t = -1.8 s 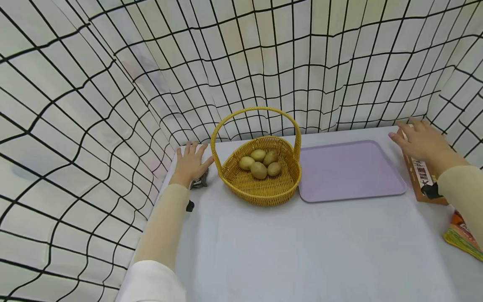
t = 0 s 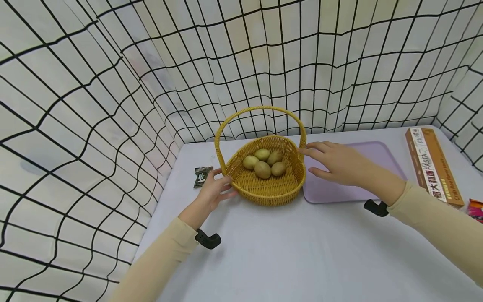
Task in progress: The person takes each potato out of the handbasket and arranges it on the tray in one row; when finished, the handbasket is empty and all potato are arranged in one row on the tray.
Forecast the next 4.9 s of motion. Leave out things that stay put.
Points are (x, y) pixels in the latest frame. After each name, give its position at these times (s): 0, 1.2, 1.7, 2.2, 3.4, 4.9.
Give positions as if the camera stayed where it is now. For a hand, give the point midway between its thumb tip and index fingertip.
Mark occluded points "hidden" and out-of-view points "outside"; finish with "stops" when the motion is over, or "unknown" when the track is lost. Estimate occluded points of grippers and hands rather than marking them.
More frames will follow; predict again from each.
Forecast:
right hand: (294, 161) (263, 162) (262, 166) (268, 168) (276, 178) (279, 163)

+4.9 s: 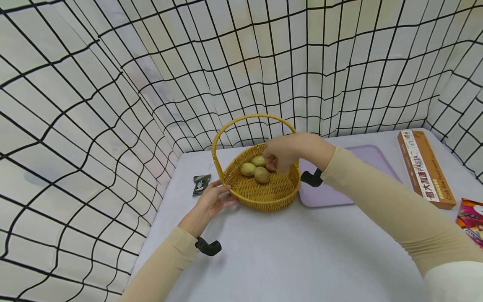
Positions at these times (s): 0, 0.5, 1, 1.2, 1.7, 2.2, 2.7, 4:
brown potato: hidden (298, 157) (319, 162) (318, 165) (314, 169) (310, 172) (317, 173) (319, 170)
right hand: (273, 168) (291, 161) (309, 166) (309, 167) (306, 170) (301, 173) (307, 171) (299, 159)

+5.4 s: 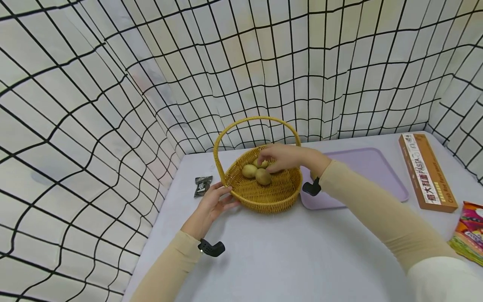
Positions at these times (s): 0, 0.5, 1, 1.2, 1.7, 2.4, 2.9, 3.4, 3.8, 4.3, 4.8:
oblong brown potato: hidden hidden (274, 167) (274, 168) (274, 169) (271, 167) (262, 163) (261, 167) (274, 167) (298, 165) (320, 164)
right hand: (253, 168) (254, 167) (258, 167) (260, 168) (262, 170) (257, 167) (248, 164) (250, 170) (262, 171) (287, 169) (309, 168)

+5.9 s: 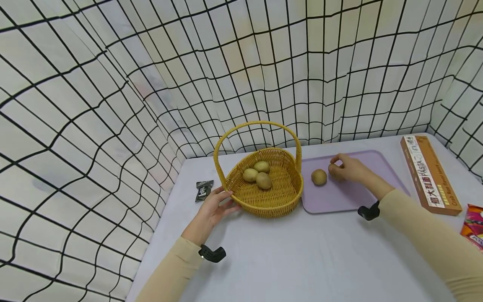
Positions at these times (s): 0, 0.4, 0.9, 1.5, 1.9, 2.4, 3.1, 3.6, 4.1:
right hand: (320, 165) (319, 167) (320, 163) (312, 159) (296, 167) (273, 171) (254, 170) (247, 172) (250, 177)

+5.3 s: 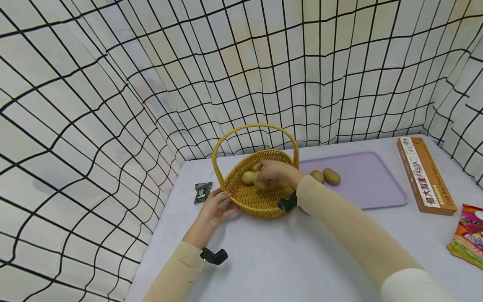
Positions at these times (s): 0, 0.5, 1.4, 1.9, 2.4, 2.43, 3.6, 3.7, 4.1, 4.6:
large brown potato: (261, 180) (259, 179) (292, 172) (319, 166) (343, 167) (343, 167) (348, 176) stops
right hand: (247, 176) (245, 176) (276, 173) (302, 164) (328, 162) (328, 162) (330, 168) (331, 168) (332, 163) (319, 160)

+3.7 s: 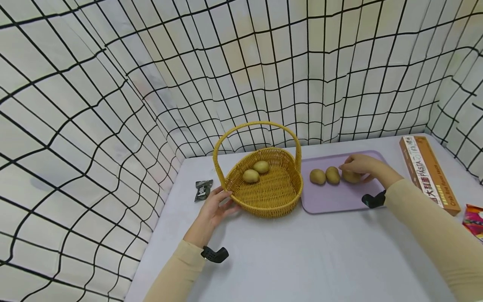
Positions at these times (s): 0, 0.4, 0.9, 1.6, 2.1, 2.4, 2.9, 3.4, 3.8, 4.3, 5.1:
yellowish potato: (251, 176) (251, 176) (251, 176) (251, 176) (251, 176) (251, 176) (251, 176) (251, 178) (247, 188) (242, 196) (250, 191)
right hand: (333, 167) (334, 162) (322, 159) (283, 167) (264, 168) (256, 165) (246, 167) (235, 171) (237, 180) (232, 195) (239, 186)

